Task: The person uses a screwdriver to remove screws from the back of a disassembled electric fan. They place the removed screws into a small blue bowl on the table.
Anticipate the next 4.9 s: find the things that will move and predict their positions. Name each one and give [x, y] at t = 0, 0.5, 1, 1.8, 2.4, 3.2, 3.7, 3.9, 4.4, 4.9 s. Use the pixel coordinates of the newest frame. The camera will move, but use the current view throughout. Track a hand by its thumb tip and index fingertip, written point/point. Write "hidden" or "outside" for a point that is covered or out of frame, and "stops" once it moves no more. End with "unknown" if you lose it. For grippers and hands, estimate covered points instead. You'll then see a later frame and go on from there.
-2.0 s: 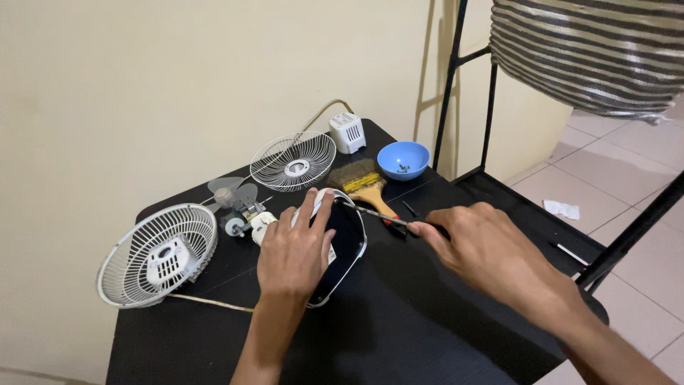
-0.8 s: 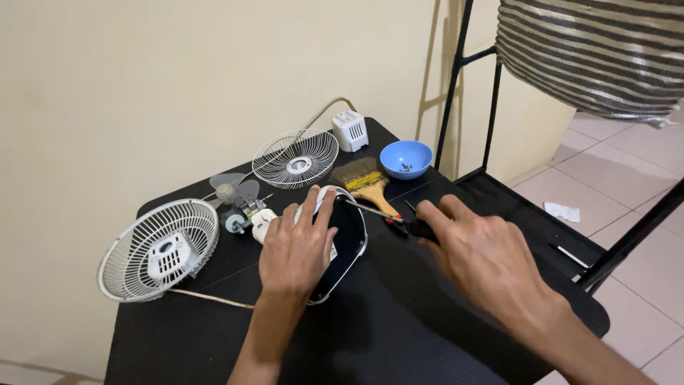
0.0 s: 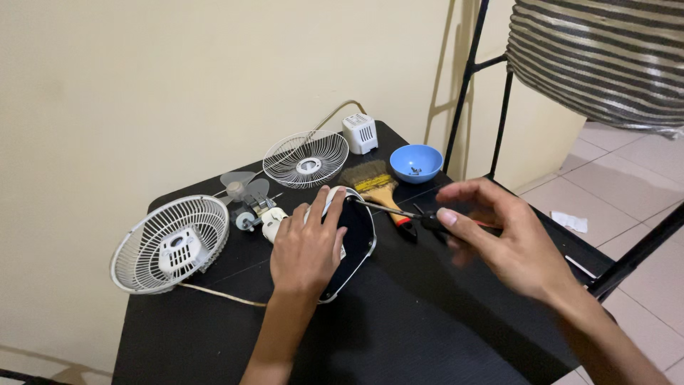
right hand: [445, 216]/[443, 202] [443, 221]/[459, 235] [438, 245]/[449, 221] [441, 244]/[443, 224] [456, 211]/[480, 250] [434, 245]/[441, 217] [423, 242]/[464, 188] [451, 214]/[470, 247] [435, 236]/[458, 227] [434, 251]/[444, 220]

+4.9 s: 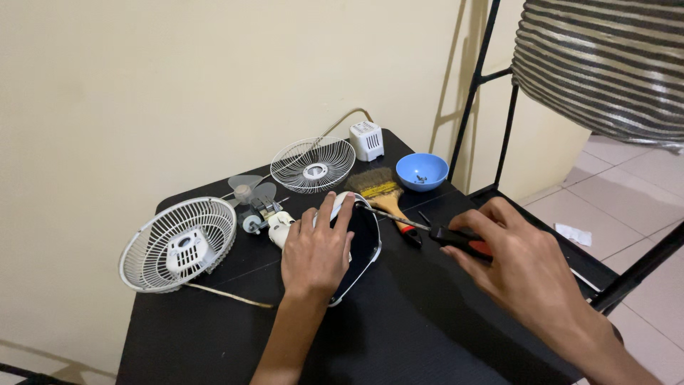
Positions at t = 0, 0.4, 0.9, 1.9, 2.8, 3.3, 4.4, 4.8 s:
right hand: [444, 256]/[454, 227] [440, 231]/[469, 217] [444, 236]/[471, 240] [449, 257]/[459, 229] [453, 235]/[476, 263] [448, 248]/[467, 239] [430, 264]/[444, 233] [446, 248]/[451, 220]

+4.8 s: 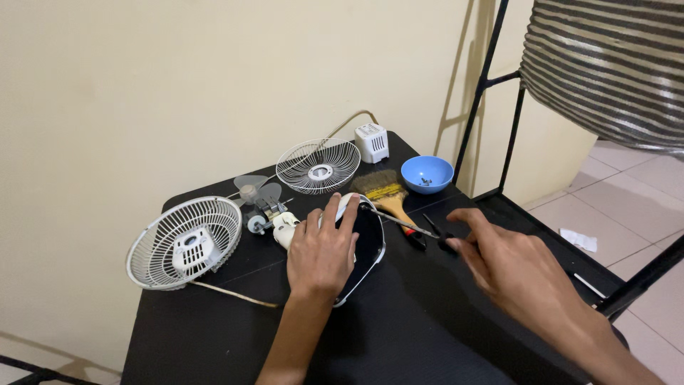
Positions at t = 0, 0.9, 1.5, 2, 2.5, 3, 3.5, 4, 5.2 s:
right hand: [449, 248]/[455, 220] [449, 236]/[483, 275] [452, 254]/[469, 245] [430, 253]/[466, 232] [454, 242]/[472, 246] [450, 264]/[468, 248] [454, 240]/[477, 262] [448, 263]/[466, 244] [448, 267]/[459, 235]

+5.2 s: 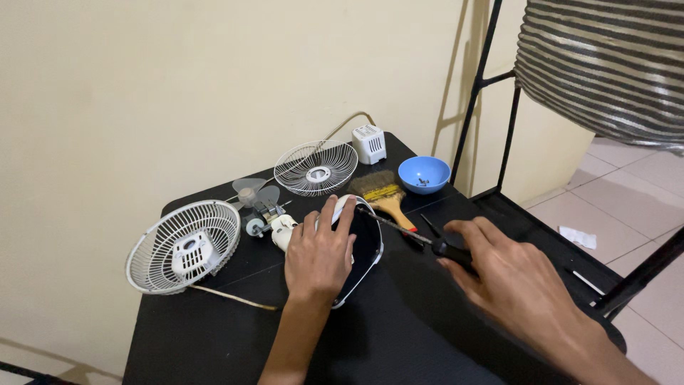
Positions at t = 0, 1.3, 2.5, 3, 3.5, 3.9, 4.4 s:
black and red screwdriver: [436, 245] [440, 246] [450, 248] [459, 252] [459, 249] [455, 246] [462, 225]
left hand: [351, 241]/[349, 200] [353, 240]/[351, 198] [355, 217]/[365, 200] [359, 221]/[371, 201] [379, 233]/[388, 221] [411, 244]/[410, 238] [421, 209]/[418, 205]
right hand: [446, 267]/[458, 234] [444, 267]/[454, 233] [454, 267]/[463, 237] [463, 271]/[471, 243] [466, 260]/[472, 249] [460, 251]/[462, 249] [467, 224]/[466, 232]

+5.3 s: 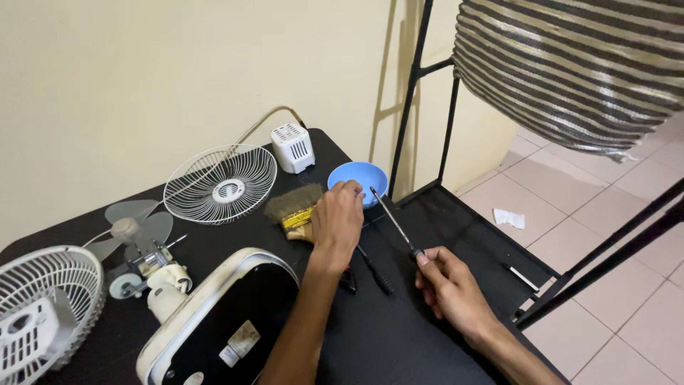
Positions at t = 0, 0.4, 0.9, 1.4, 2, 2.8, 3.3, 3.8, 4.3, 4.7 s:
black and red screwdriver: [415, 252] [415, 254] [415, 251] [412, 272] [391, 331] [384, 343] [381, 338] [381, 337] [380, 339] [383, 334]
white fan base with black underside: [219, 319] [219, 319] [219, 319] [219, 319] [220, 331] [232, 304] [232, 301] [234, 300] [234, 289] [236, 287]
left hand: [362, 195]/[358, 192] [368, 209]/[358, 204] [367, 232]/[353, 202] [352, 293]/[331, 251] [269, 353]/[260, 327] [234, 311]/[184, 273] [230, 315]/[181, 276] [236, 318]/[188, 274] [259, 334]/[212, 286] [261, 331]/[215, 288]
right hand: [420, 255]/[417, 267] [422, 257]/[417, 267] [422, 258]/[419, 270] [419, 281]/[418, 288] [397, 335]/[400, 347] [392, 351]/[398, 354] [391, 344]/[394, 349] [390, 345]/[392, 349] [389, 349]/[392, 350] [390, 337]/[395, 350]

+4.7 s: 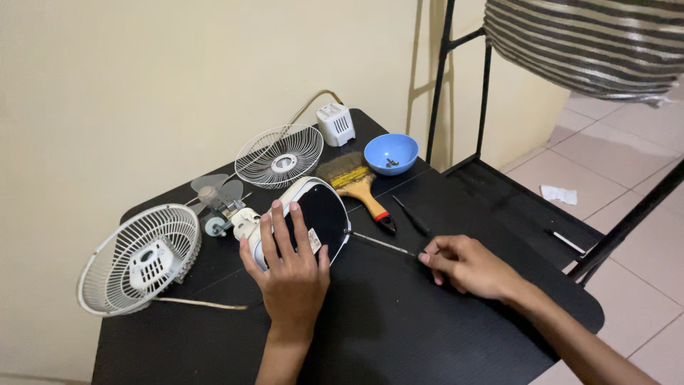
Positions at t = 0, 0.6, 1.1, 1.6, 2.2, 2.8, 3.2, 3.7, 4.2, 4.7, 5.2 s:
right hand: [422, 255]/[427, 269] [416, 251]/[426, 276] [408, 251]/[423, 253] [417, 258]/[425, 238] [418, 239]/[431, 263] [419, 245]/[443, 270] [415, 251]/[431, 252] [415, 259]/[425, 241] [413, 257]/[426, 243] [427, 235]/[440, 276] [421, 253]/[436, 259]

